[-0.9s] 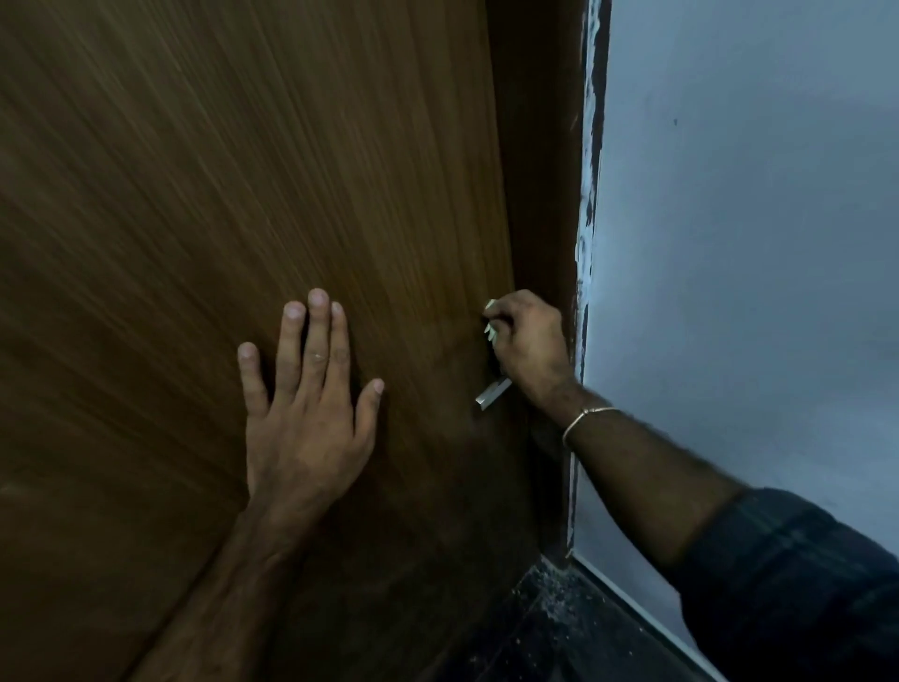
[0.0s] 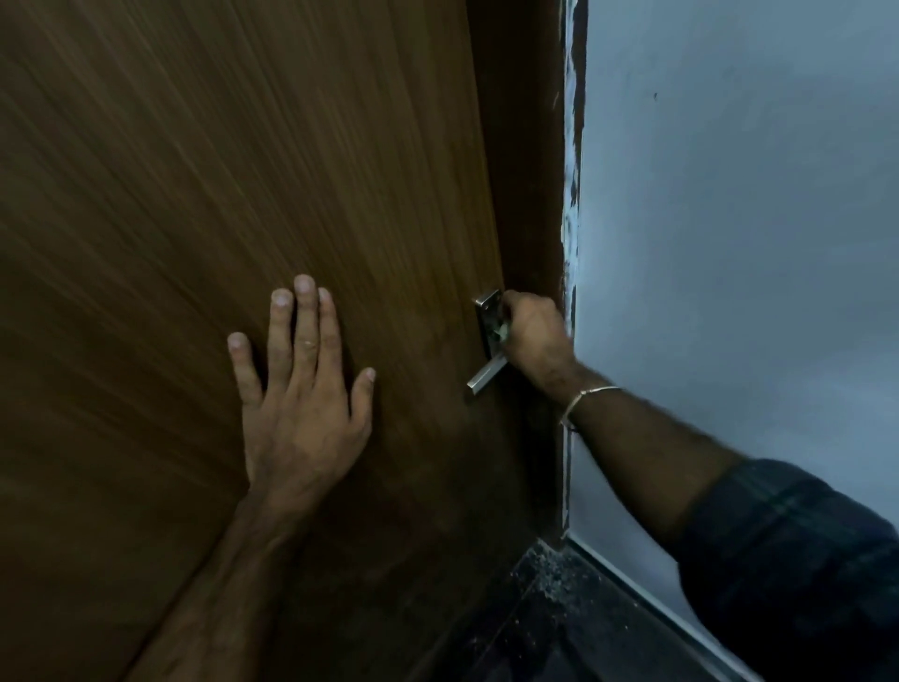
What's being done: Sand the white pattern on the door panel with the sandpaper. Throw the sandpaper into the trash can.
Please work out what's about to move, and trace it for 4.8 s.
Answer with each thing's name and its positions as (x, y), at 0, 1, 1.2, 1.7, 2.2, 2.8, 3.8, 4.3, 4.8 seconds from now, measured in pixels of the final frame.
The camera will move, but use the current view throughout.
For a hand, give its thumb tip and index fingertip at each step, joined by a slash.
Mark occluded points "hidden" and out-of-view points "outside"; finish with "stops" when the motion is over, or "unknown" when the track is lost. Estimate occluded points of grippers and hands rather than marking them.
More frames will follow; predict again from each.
small green sandpaper piece: (503, 328) (493, 379) (455, 394) (501, 317) (490, 286) (399, 309) (490, 235) (445, 231) (490, 322)
left hand: (365, 367)/(314, 288) (362, 370)/(312, 290) (362, 370)/(314, 288) (367, 371)/(317, 289) (359, 372)/(311, 292) (363, 376)/(321, 290) (475, 208)/(446, 185) (430, 180)/(411, 164) (488, 322)/(488, 301)
right hand: (499, 336)/(496, 310) (489, 389)/(492, 367) (467, 408)/(465, 385) (501, 331)/(502, 315) (499, 293)/(491, 275) (413, 313)/(405, 294) (494, 279)/(494, 222) (469, 213)/(457, 210) (494, 349)/(497, 338)

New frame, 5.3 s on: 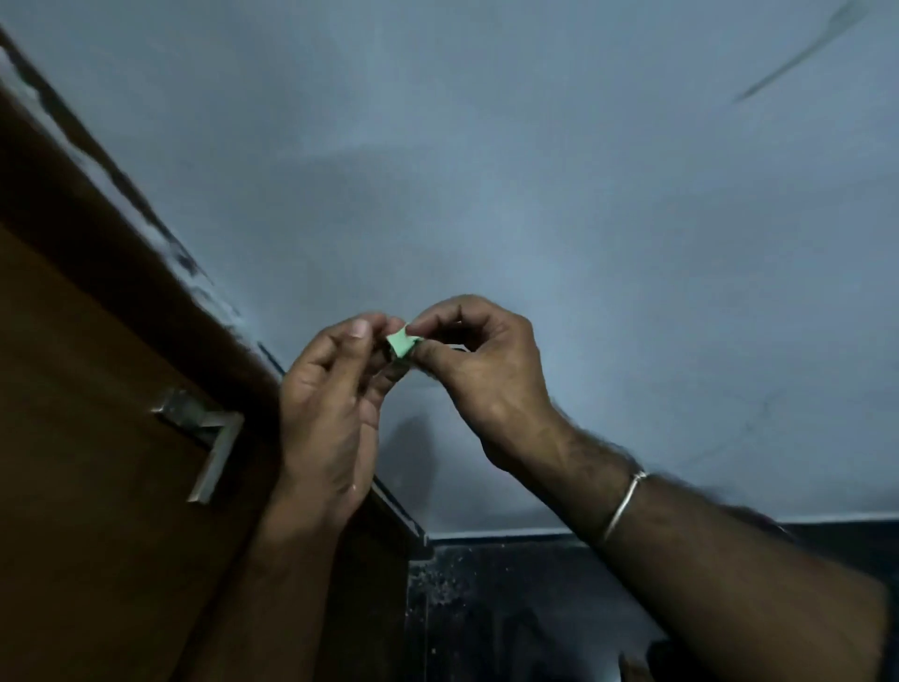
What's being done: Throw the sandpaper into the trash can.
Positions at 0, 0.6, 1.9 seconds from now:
small green sandpaper piece: (402, 343) (712, 434) (800, 556)
left hand: (365, 323)/(387, 320) (701, 443)/(708, 426) (782, 545)/(795, 543)
right hand: (410, 347)/(414, 334) (712, 437)/(711, 420) (814, 560)/(807, 550)

